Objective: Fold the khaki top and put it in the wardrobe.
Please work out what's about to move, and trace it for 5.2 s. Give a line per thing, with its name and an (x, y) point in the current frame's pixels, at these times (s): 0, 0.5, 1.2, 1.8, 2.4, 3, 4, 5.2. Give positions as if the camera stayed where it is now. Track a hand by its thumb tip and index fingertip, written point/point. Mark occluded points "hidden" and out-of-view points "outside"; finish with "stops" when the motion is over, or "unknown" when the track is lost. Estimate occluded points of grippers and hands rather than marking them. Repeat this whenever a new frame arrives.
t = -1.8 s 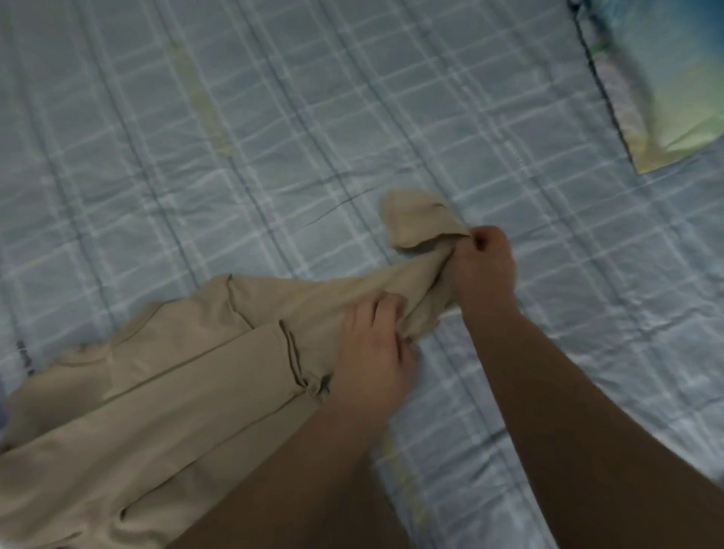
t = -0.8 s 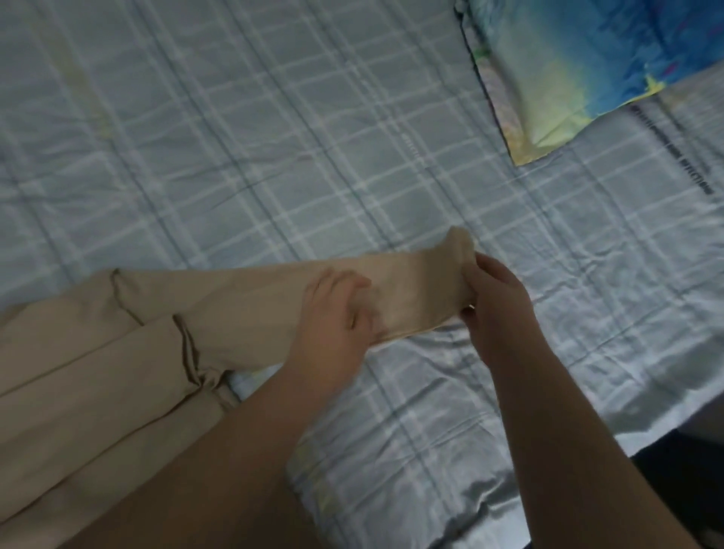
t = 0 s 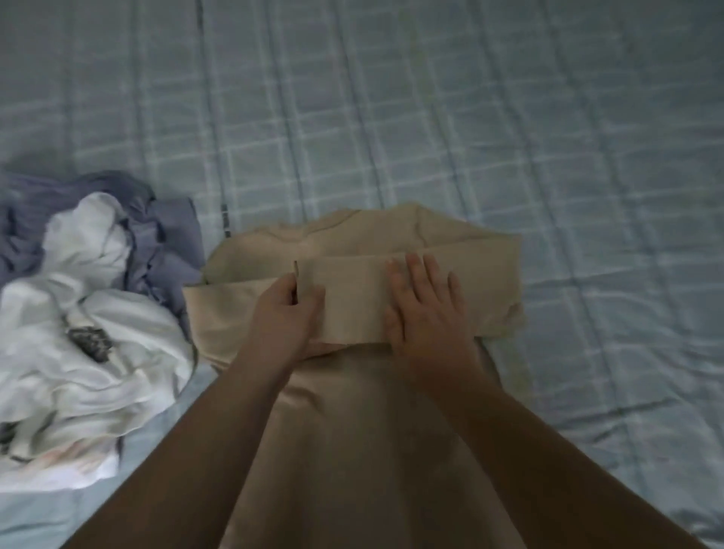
khaki long-sleeved top: (362, 379) (326, 402) (352, 400) (358, 428) outside (341, 504) (348, 345) (342, 340)
left hand: (317, 283)/(327, 289) (203, 328)/(195, 341) (234, 504)/(221, 474) outside outside outside (193, 297)/(196, 287) (268, 406)/(258, 366)
right hand: (389, 307)/(394, 266) (315, 326)/(317, 287) (421, 480)/(417, 424) outside outside outside (460, 231)/(450, 227) (431, 372)/(431, 328)

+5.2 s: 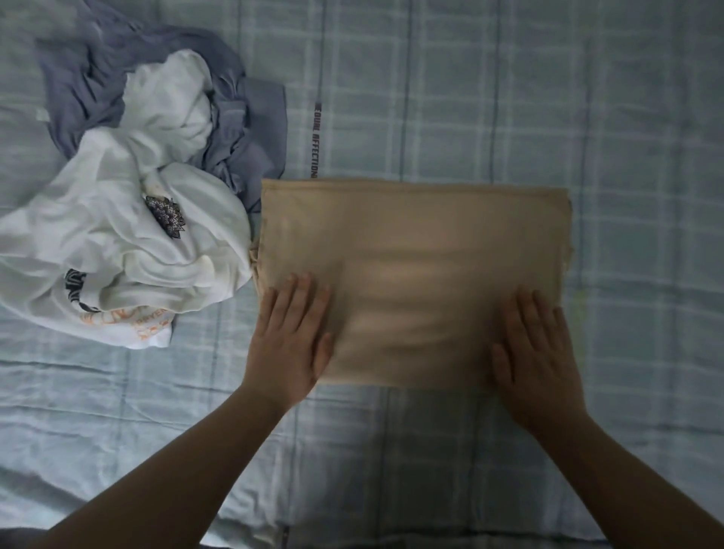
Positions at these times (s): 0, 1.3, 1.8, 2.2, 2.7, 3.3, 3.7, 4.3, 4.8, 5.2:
khaki long-sleeved top: (413, 283) (436, 302) (425, 294) (427, 291) (415, 291) (414, 262) (412, 247) (340, 277) (327, 283) (333, 265)
left hand: (327, 326)/(323, 285) (324, 256)/(321, 231) (307, 200)/(305, 190) (314, 209)/(298, 174) (364, 230)/(357, 197) (605, 263)/(563, 256) (557, 238)/(551, 209) (281, 215)/(289, 185) (260, 234)/(262, 197) (322, 333)/(324, 291)
right hand: (498, 339)/(511, 296) (528, 282)/(524, 272) (576, 199)/(575, 207) (587, 212)/(601, 201) (496, 249)/(504, 214) (531, 371)/(553, 357) (535, 376)/(531, 338) (264, 346)/(296, 294) (245, 346)/(264, 314) (338, 326)/(351, 286)

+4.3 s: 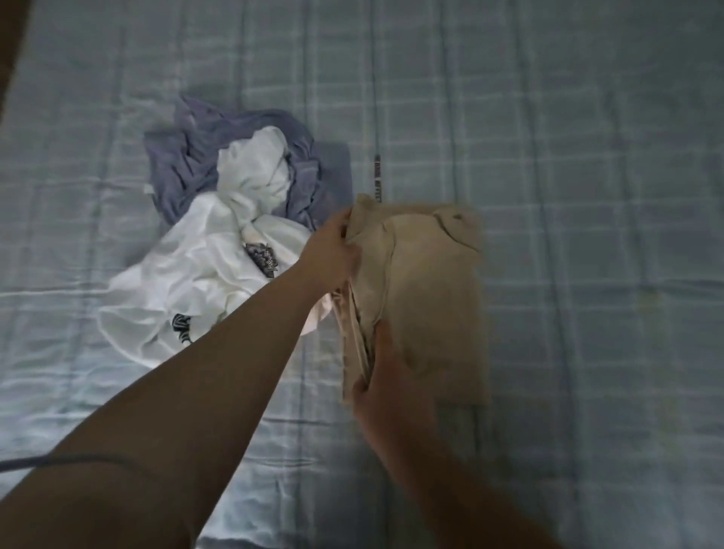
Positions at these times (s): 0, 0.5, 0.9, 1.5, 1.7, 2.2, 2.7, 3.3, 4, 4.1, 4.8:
khaki long-sleeved top: (419, 300) (407, 306) (408, 291) (416, 305) (412, 310) (410, 303) (411, 305) (426, 385) (425, 337) (422, 343) (417, 336)
left hand: (365, 248)/(366, 223) (344, 267)/(341, 235) (409, 353)/(404, 315) (399, 293)/(389, 258) (393, 267)/(386, 234) (410, 398)/(402, 340) (363, 375)/(381, 328) (387, 499)/(404, 425) (368, 318)/(356, 332) (362, 325)/(353, 334) (412, 348)/(395, 307)
right hand: (358, 369)/(382, 319) (349, 366)/(358, 337) (424, 345)/(430, 307) (435, 291)/(433, 251) (432, 268)/(439, 229) (437, 401)/(433, 344) (460, 372)/(444, 335) (501, 484)/(463, 435) (490, 297)/(489, 308) (489, 305)/(488, 308) (426, 345)/(434, 301)

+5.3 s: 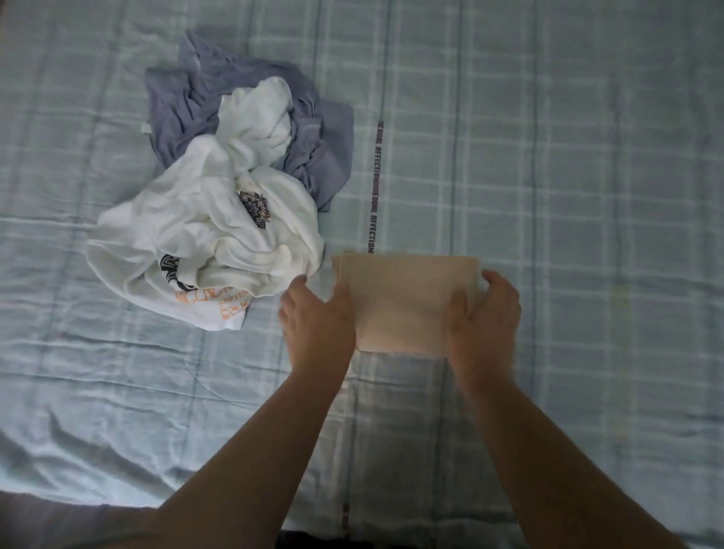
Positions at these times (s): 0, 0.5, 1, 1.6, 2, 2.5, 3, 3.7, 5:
khaki long-sleeved top: (404, 306) (413, 318) hidden hidden hidden hidden hidden hidden hidden
left hand: (339, 287)/(304, 280) (351, 286)/(349, 302) unknown
right hand: (459, 294)/(484, 275) (468, 283)/(463, 302) unknown

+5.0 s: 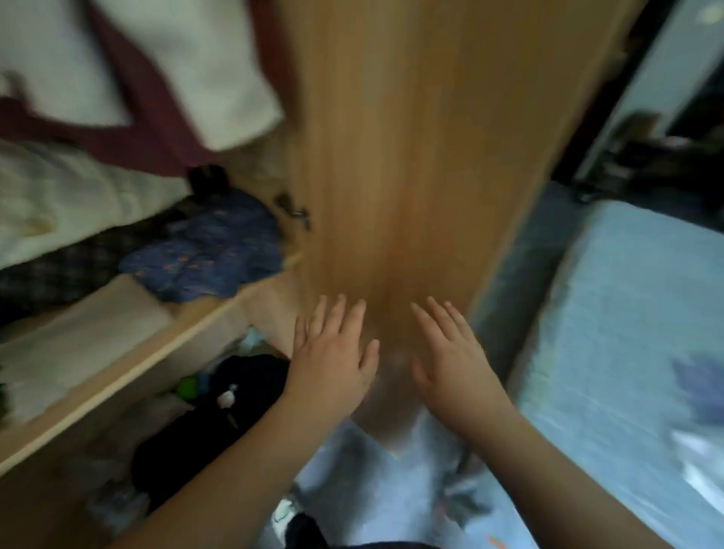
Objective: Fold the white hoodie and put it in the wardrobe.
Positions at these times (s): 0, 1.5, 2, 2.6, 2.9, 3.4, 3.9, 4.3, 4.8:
white printed sweatshirt: (701, 470) (701, 470) (701, 480) outside outside outside outside outside outside
left hand: (374, 340)/(361, 297) outside outside outside outside outside outside outside outside
right hand: (416, 364)/(419, 312) outside outside outside outside outside outside outside unknown

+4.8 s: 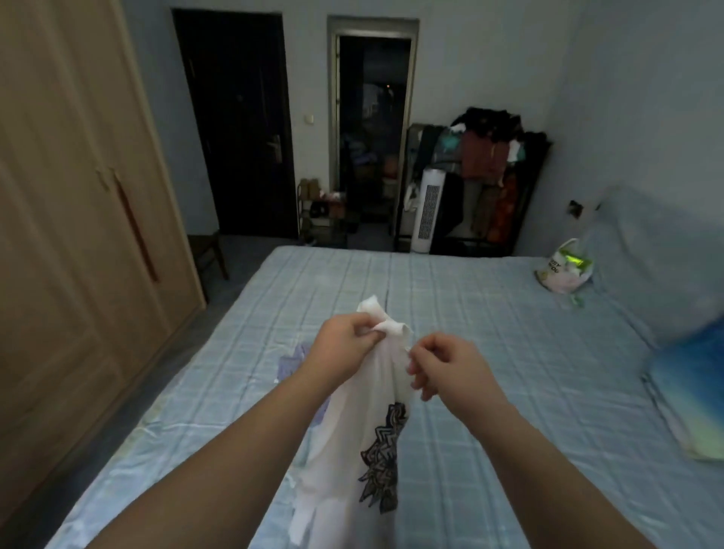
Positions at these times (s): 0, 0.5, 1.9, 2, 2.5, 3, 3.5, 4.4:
white printed sweatshirt: (356, 436) (502, 383) (561, 405) (566, 416) (590, 416) (603, 439) (673, 499) (532, 448)
left hand: (383, 332)/(386, 332) (539, 269)/(558, 256) (546, 233)/(533, 203) (540, 243)/(539, 212) (592, 269)/(543, 270) (615, 263)/(602, 280) (553, 277)/(565, 289) (457, 327)/(452, 334)
right hand: (418, 350)/(413, 357) (549, 262)/(535, 264) outside outside outside outside outside (584, 331)/(587, 338)

